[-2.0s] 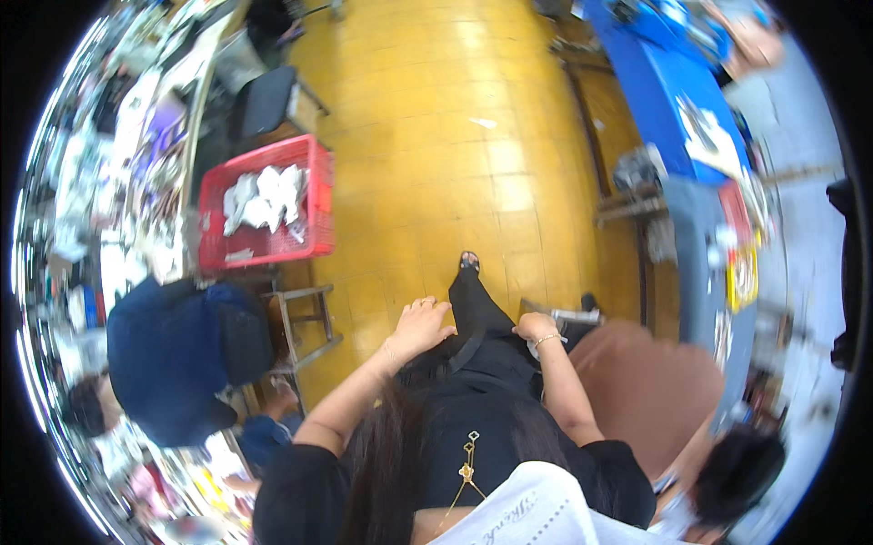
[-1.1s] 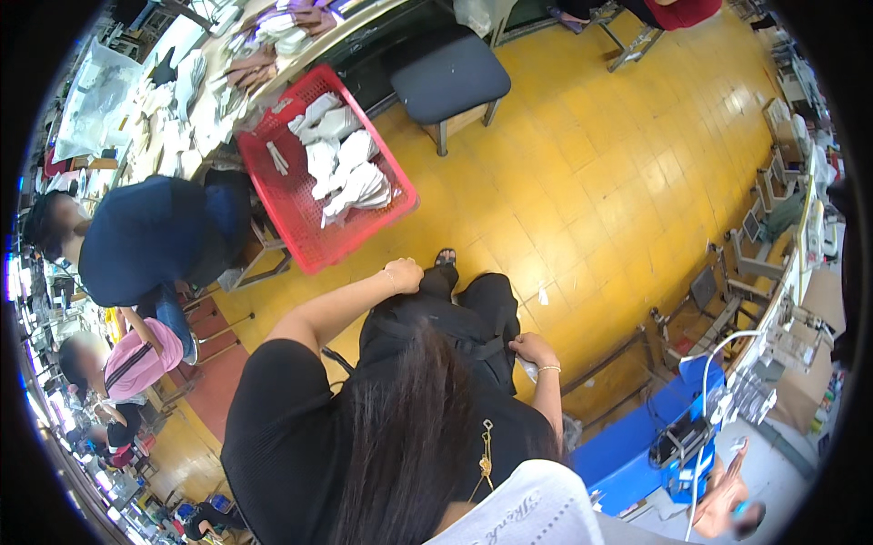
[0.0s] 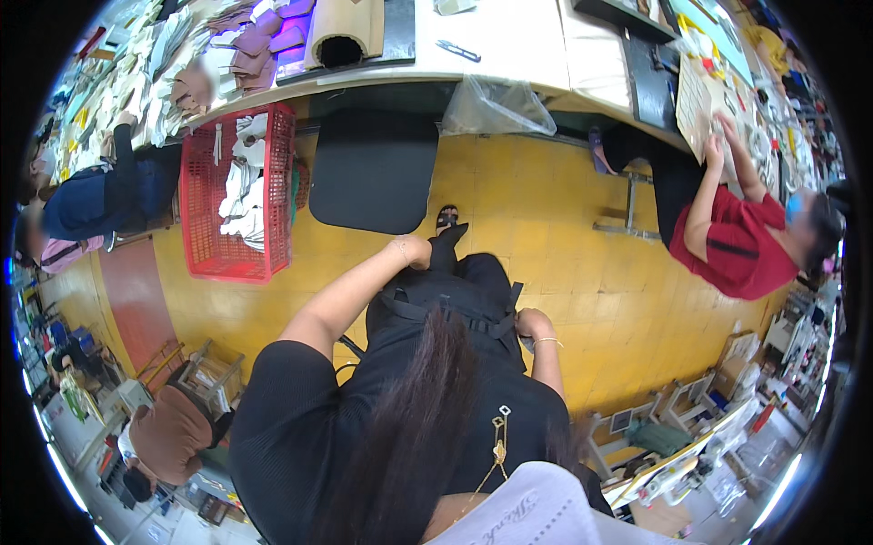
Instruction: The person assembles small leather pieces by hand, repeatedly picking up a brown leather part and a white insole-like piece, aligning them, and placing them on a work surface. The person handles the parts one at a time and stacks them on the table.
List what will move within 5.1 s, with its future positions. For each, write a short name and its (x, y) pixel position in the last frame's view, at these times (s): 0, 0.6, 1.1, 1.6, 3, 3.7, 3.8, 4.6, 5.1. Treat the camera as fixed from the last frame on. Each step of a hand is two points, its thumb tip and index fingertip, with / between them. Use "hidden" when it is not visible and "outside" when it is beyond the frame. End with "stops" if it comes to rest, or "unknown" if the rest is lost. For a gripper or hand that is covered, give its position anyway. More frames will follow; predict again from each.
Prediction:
brown leather piece with white tip: hidden outside outside outside (322, 3) (335, 6) (336, 6) (334, 8) (343, 17)
white insole-like piece: (527, 342) (588, 198) (588, 118) outside (346, 10) (341, 15) (342, 16) (334, 21) (342, 31)
left hand: (417, 261)/(415, 258) (442, 162)/(438, 165) outside/(296, 13) outside/(320, 5) (303, 0)/(324, 26) (317, 20)/(322, 28) (312, 24)/(318, 31) (299, 27)/(301, 37) (314, 32)/(313, 42)
right hand: (513, 324)/(518, 325) (561, 185)/(566, 186) (569, 106)/(571, 107) outside (349, 4)/(359, 5) (352, 6)/(357, 2) (359, 5)/outside (363, 9)/outside (362, 16)/(379, 11)

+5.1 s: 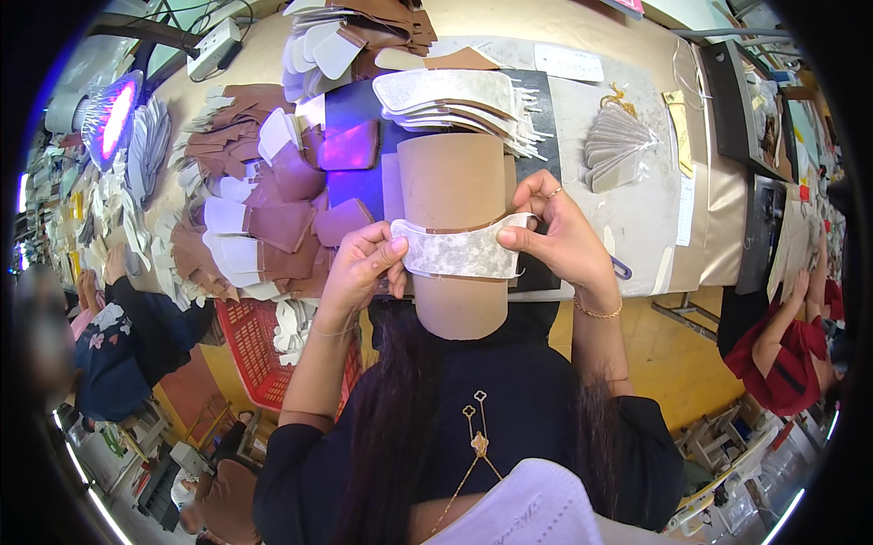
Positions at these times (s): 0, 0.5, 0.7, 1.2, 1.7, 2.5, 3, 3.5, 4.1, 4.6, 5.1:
brown leather piece with white tip: (461, 232) (458, 225) (457, 222) (453, 213) hidden hidden hidden hidden hidden hidden hidden
white insole-like piece: (458, 252) (466, 227) (475, 225) (454, 236) (442, 67) hidden hidden hidden hidden hidden hidden
stack of assembled white and brown pieces: (457, 102) (457, 102) (457, 102) (457, 102) (443, 94) (477, 90) (486, 115) (484, 113) (458, 96) (372, 82) (382, 39)
smaller stack of assembled white and brown pieces: hidden hidden hidden hidden hidden (478, 74) outside (526, 18) outside (488, 54) (470, 58)
left hand: (400, 236)/(401, 252) (383, 233)/(399, 230) (393, 228)/(405, 232) (411, 233)/(407, 250) (345, 89)/(384, 98) (383, 39)/(407, 44) (470, 117)/(469, 79) (475, 137)/(470, 96) (463, 117)/(466, 72) (388, 70)/(376, 44) (393, 21)/(402, 8)
right hand: (498, 239)/(517, 208) (407, 318)/(388, 244) (410, 320)/(392, 241) (569, 228)/(598, 155) (434, 64)/(439, 55) (471, 72)/(462, 61) outside (509, 37)/(520, 7) (519, 14)/outside (447, 38)/(466, 53) (485, 94)/(490, 44)

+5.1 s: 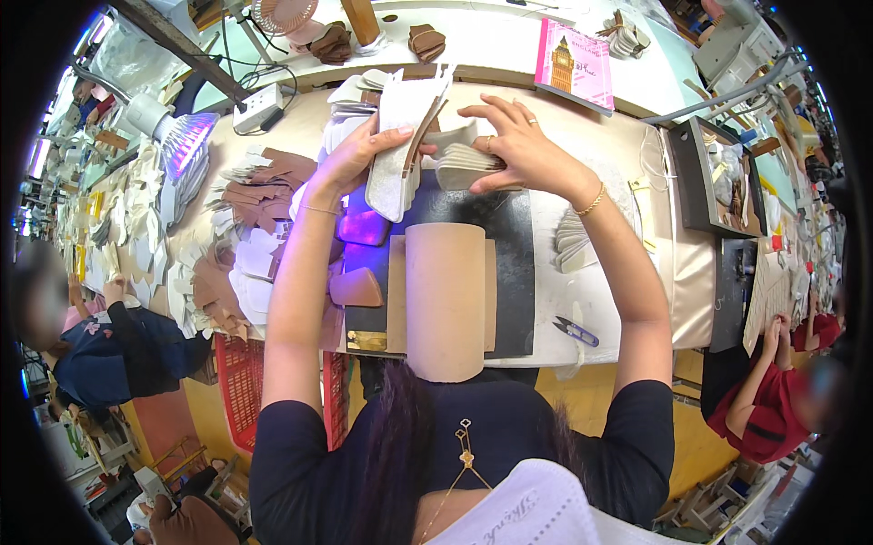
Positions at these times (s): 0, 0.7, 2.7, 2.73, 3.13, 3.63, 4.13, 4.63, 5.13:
stack of assembled white and brown pieces: (402, 139) (484, 112) (359, 198) (344, 201) (303, 236) (421, 190) (453, 277) (517, 220) (502, 303)
yellow rubber band: hidden hidden (419, 142) (403, 141) (349, 172) (444, 176) (427, 292) (542, 258) (590, 339)
left hand: (413, 129)/(419, 114) (440, 90)/(444, 81) (351, 159)/(380, 152) (343, 163)/(370, 155) (322, 190)/(346, 175) (338, 185)/(398, 155) (443, 194)/(462, 180) (418, 146)/(467, 142) (403, 256)/(470, 159)
right hand: (475, 191)/(483, 150) (487, 109)/(488, 76) (413, 142)/(418, 128) (404, 143)/(408, 128) (380, 144)/(381, 122) (443, 172)/(447, 122) (503, 363)/(449, 289) (601, 294)/(574, 292) (673, 259)/(649, 171)

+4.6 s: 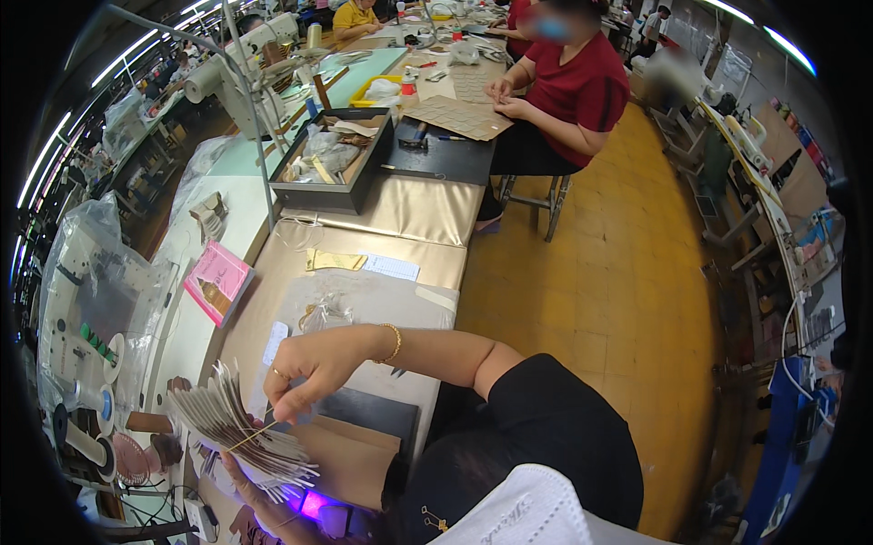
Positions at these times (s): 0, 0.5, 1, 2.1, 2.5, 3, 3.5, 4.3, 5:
stack of assembled white and brown pieces: (243, 433) (244, 476) (281, 518) (289, 369) (214, 346) (223, 383) (222, 419) stops
yellow rubber band: (254, 435) (255, 443) (238, 447) (283, 374) (216, 342) (220, 372) (225, 398) stops
left hand: (217, 455)/(228, 419) (243, 500)/(222, 435) (260, 531)/(259, 488) (296, 390)/(255, 370) (299, 400)/(265, 399) (328, 383)/(290, 381) (291, 412)/(248, 395) (321, 461)/(293, 446) (358, 463)/(316, 444)
right hand: (278, 404)/(290, 411) (255, 347)/(230, 325) (266, 495)/(197, 446) (313, 356)/(304, 353) (224, 319)/(223, 294) (243, 360)/(220, 345) (160, 383)/(162, 371) (157, 360)/(159, 366) (164, 346)/(164, 349)

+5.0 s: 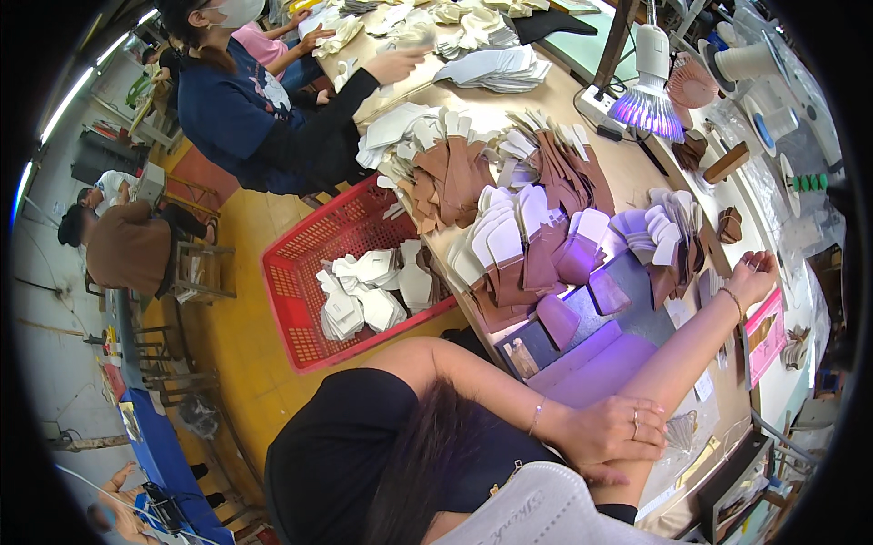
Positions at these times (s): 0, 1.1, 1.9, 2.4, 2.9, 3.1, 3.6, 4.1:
left hand: (619, 486)/(655, 451) (590, 444)/(628, 420) (673, 455)/(693, 430) (673, 464)/(694, 440) (665, 484)/(686, 459) (680, 457)/(697, 430) (678, 465)/(697, 439) (634, 518)/(663, 499)
right hand: (772, 260)/(770, 255) (769, 255)/(766, 249) (775, 268)/(772, 267) (772, 271)/(765, 266) (766, 279)/(761, 273) (764, 282)/(759, 276) (767, 283)/(763, 278) (772, 282)/(767, 277)

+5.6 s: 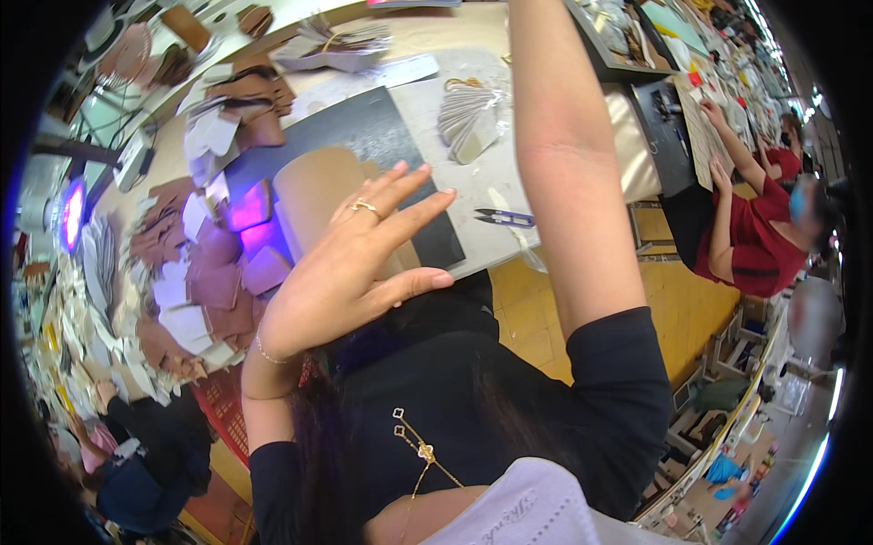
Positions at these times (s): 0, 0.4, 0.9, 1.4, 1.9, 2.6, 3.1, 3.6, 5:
left hand: (444, 297)/(452, 206) (459, 231)/(444, 123) (465, 280)/(534, 211) (394, 191)/(356, 109) (411, 200)/(392, 107) (194, 227)/(209, 187) (204, 239)/(214, 201) (196, 254)/(194, 231) (253, 213)/(234, 201)
right hand: outside outside outside (496, 100)/(489, 87) (495, 136)/(481, 119) (497, 140)/(483, 129) (499, 141)/(480, 130) (497, 141)/(478, 130) (498, 144)/(493, 134)

